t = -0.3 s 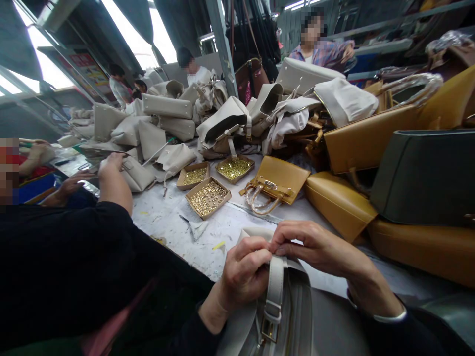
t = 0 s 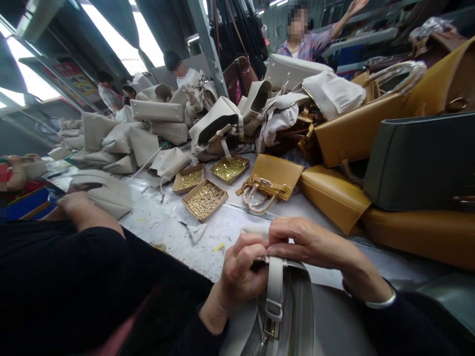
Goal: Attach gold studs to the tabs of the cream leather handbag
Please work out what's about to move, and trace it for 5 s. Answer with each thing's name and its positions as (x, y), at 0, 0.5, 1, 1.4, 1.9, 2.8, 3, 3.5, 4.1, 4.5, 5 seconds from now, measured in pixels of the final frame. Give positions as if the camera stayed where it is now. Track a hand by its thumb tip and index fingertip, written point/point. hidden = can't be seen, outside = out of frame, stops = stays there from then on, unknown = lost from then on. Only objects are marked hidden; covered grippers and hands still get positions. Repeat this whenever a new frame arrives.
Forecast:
cream leather handbag: (286, 311) (281, 306) (284, 306) (287, 310) (281, 306) (283, 307) (264, 294) (259, 286) (260, 288) (256, 287) (259, 284)
left hand: (266, 258)/(268, 257) (277, 255)/(261, 250) (267, 257)/(264, 255) (268, 257)/(267, 256) (266, 254)/(262, 252) (264, 248)/(261, 249) (249, 229)/(247, 222) (248, 221)/(244, 217) (240, 225)/(242, 212) (240, 215)/(239, 214) (251, 214)/(246, 213)
right hand: (265, 252)/(278, 256) (277, 248)/(269, 249) (274, 253)/(273, 253) (265, 252)/(277, 257) (273, 248)/(269, 252) (261, 239)/(270, 245) (264, 229)/(262, 231) (252, 217)/(248, 220) (249, 217)/(242, 218) (248, 218)/(242, 220) (253, 219)/(253, 220)

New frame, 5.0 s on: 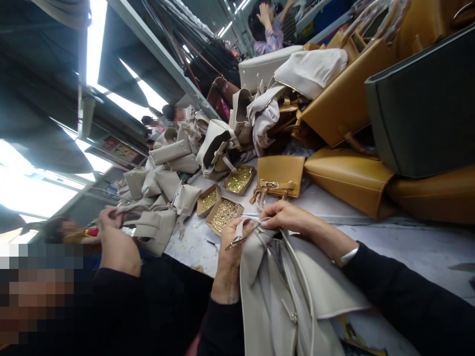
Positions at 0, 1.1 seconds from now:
left hand: (259, 224)/(256, 222) (242, 223)/(255, 221)

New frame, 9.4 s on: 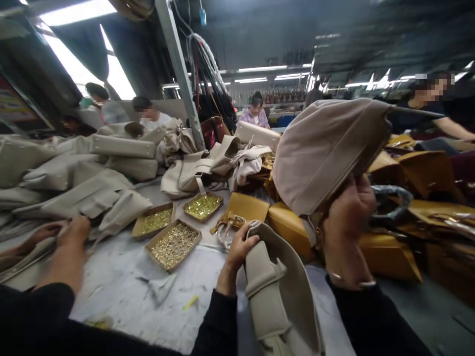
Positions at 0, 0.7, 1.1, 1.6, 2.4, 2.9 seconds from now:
cream leather handbag: (278, 292) (282, 316) (285, 319) (283, 315) (286, 313) (282, 310)
cream fabric zippered liner pouch: (328, 153) (301, 218) (314, 200) (363, 251) (295, 305) (282, 309)
right hand: (341, 176)/(334, 170) (320, 224)/(313, 217) (329, 212)/(328, 201) (338, 191)/(324, 205) (263, 278)/(267, 289) (272, 239)/(263, 240)

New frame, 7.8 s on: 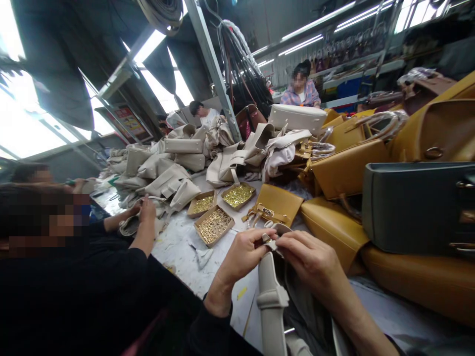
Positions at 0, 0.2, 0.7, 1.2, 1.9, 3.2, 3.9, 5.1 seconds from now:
cream leather handbag: (293, 307) (292, 305) (289, 306) (295, 304) (271, 264) (246, 264) (281, 290) (285, 298)
cream fabric zippered liner pouch: (304, 311) (302, 307) (293, 319) (290, 288) hidden hidden hidden hidden
small gold stud: hidden hidden hidden hidden hidden hidden (238, 189) (268, 238)
left hand: (272, 246)/(278, 232) (269, 244)/(272, 229) (263, 239)/(267, 237) (259, 241)/(263, 240) (259, 243)/(265, 242) (251, 254)/(259, 249) (260, 242)/(265, 242) (271, 240)/(269, 242)
right hand: (283, 248)/(276, 246) (284, 248)/(276, 248) (274, 278)/(274, 296) (296, 251)/(291, 248) (245, 194)/(245, 195) (241, 202)/(242, 198) (237, 194)/(242, 189) (273, 239)/(274, 242)

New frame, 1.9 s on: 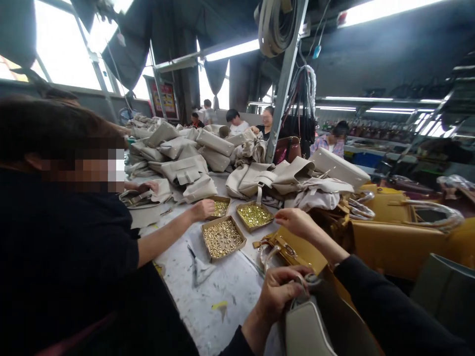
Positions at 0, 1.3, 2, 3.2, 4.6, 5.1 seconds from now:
cream leather handbag: (319, 326) (283, 311) outside outside outside outside
small gold stud: hidden hidden (306, 218) (321, 289) (322, 287) (326, 288)
left hand: (305, 290)/(309, 291) (298, 303)/(302, 298) (309, 290)/(309, 291) (317, 292)/(312, 292) (316, 292)/(323, 294) (322, 298)/(332, 304)
right hand: (278, 219)/(276, 220) (257, 223)/(258, 219) (307, 224)/(307, 220) (331, 295)/(325, 298) (334, 295)/(327, 293) (332, 295)/(329, 292)

